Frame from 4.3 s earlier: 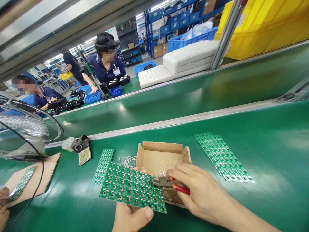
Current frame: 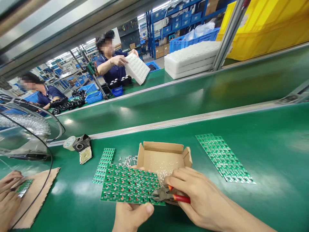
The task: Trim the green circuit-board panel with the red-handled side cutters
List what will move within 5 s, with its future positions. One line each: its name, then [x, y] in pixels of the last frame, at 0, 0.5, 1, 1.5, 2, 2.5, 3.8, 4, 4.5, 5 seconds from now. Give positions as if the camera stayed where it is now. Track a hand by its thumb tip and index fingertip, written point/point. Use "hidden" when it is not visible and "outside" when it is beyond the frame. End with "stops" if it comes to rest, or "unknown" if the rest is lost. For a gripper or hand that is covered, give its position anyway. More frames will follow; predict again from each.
green circuit-board panel: [132, 185] [133, 185] [133, 183] [134, 183] [140, 192] [142, 193] [143, 194] [144, 194] [141, 189] [142, 190]
red-handled side cutters: [171, 196] [170, 196] [171, 194] [170, 196] [170, 182] [170, 182] [170, 183] [170, 183] [170, 184] [170, 186]
left hand: [142, 197]/[134, 172] [144, 197]/[136, 171] [142, 194]/[130, 169] [143, 195]/[132, 169] [148, 209]/[129, 168] [150, 211]/[131, 170] [151, 215]/[136, 169] [153, 216]/[142, 172] [161, 212]/[152, 174] [160, 214]/[151, 172]
right hand: [178, 194]/[172, 194] [177, 194]/[175, 196] [179, 194]/[176, 194] [177, 195]/[178, 199] [178, 181]/[170, 180] [177, 182]/[170, 180] [178, 182]/[171, 182] [178, 182]/[173, 183] [178, 184]/[172, 183] [179, 185]/[177, 188]

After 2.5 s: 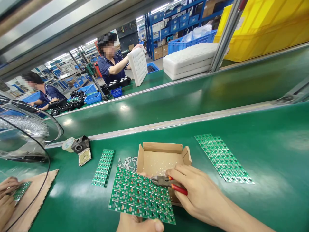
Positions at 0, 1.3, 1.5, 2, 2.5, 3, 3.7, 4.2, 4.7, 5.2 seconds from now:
green circuit-board panel: [141, 195] [143, 196] [143, 196] [141, 191] [142, 192] [143, 191] [141, 189] stops
left hand: [150, 213]/[130, 172] [152, 217]/[136, 170] [153, 218]/[142, 173] [161, 214]/[151, 175] [161, 216]/[150, 173] [162, 216]/[151, 171] [160, 213]/[130, 171] stops
right hand: [177, 183]/[170, 182] [178, 183]/[171, 183] [178, 183]/[173, 185] [178, 185]/[171, 184] [179, 187]/[177, 190] [176, 185]/[171, 185] [178, 189]/[170, 187] [178, 190]/[169, 188] [179, 191]/[176, 192] [178, 190]/[171, 188]

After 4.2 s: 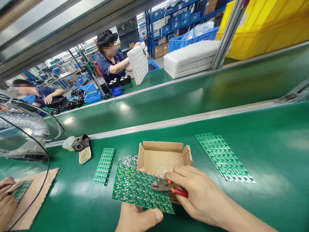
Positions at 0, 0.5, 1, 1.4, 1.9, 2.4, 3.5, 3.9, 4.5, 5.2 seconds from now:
red-handled side cutters: [170, 188] [171, 187] [171, 187] [170, 189] [171, 190] [171, 190] [171, 192] [171, 193] [170, 191] [171, 196]
left hand: [160, 211]/[132, 169] [160, 209]/[130, 170] [159, 210]/[131, 169] [161, 210]/[132, 170] [160, 210]/[133, 167] [153, 210]/[130, 169] [154, 206]/[134, 167] [155, 204]/[136, 163] [157, 205]/[133, 165] [158, 203]/[134, 165]
right hand: [178, 189]/[170, 187] [179, 189]/[176, 190] [178, 189]/[171, 187] [179, 191]/[176, 193] [179, 195]/[178, 197] [178, 193]/[176, 195] [180, 193]/[174, 193] [179, 194]/[178, 196] [176, 194]/[174, 194] [179, 197]/[177, 198]

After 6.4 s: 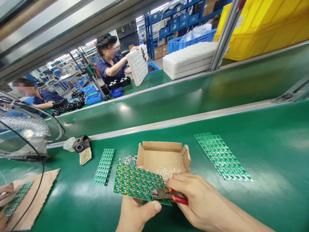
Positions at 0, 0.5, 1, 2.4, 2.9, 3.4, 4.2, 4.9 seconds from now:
green circuit-board panel: [142, 184] [148, 194] [150, 196] [149, 192] [149, 192] [149, 192] [149, 192] [147, 190]
red-handled side cutters: [170, 196] [171, 182] [171, 184] [170, 185] [170, 185] [170, 185] [169, 184] [170, 187]
left hand: [157, 201]/[130, 168] [165, 223]/[152, 175] [170, 225]/[152, 174] [166, 217]/[148, 169] [166, 215]/[147, 170] [166, 215]/[148, 169] [165, 217]/[146, 167] [163, 213]/[133, 166]
right hand: [179, 197]/[178, 199] [178, 184]/[174, 184] [178, 183]/[177, 187] [178, 189]/[176, 188] [178, 187]/[175, 188] [178, 186]/[177, 189] [176, 186]/[174, 187] [178, 189]/[174, 189]

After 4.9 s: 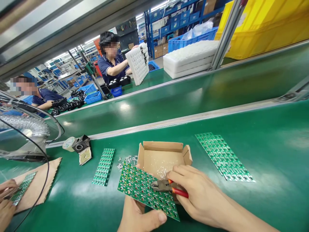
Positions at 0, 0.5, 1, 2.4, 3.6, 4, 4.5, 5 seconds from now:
green circuit-board panel: [147, 190] [149, 190] [149, 190] [146, 198] [140, 188] [142, 189] [144, 190] [144, 189]
red-handled side cutters: [171, 188] [170, 189] [169, 188] [180, 183] [171, 185] [167, 195] stops
shallow open cardboard box: [164, 169] [164, 169] [164, 169] [162, 175] stops
left hand: [164, 214]/[133, 166] [166, 213]/[135, 169] [165, 213]/[135, 167] [158, 229]/[130, 176] [142, 205]/[124, 167] [145, 208]/[119, 170] [148, 209]/[123, 170] [146, 206]/[129, 169]
right hand: [178, 189]/[174, 190] [178, 191]/[178, 194] [177, 189]/[174, 191] [186, 199]/[167, 188] [173, 187]/[165, 181] [173, 196]/[159, 187] [173, 196]/[166, 196] [175, 195]/[164, 193]

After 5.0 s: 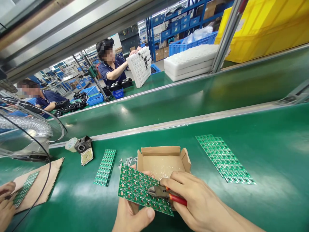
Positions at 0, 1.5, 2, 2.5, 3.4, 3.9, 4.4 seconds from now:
green circuit-board panel: [145, 189] [145, 188] [144, 187] [145, 188] [153, 202] stops
red-handled side cutters: [168, 195] [169, 200] [170, 199] [169, 199] [169, 186] stops
left hand: [146, 206]/[130, 169] [151, 205]/[125, 170] [150, 203]/[123, 169] [152, 205]/[128, 170] [160, 226]/[134, 177] [161, 224]/[131, 180] [161, 228]/[132, 179]
right hand: [175, 196]/[165, 194] [175, 197]/[171, 199] [176, 199]/[173, 201] [176, 197]/[174, 201] [175, 186]/[171, 187] [178, 186]/[174, 189] [176, 185]/[171, 187]

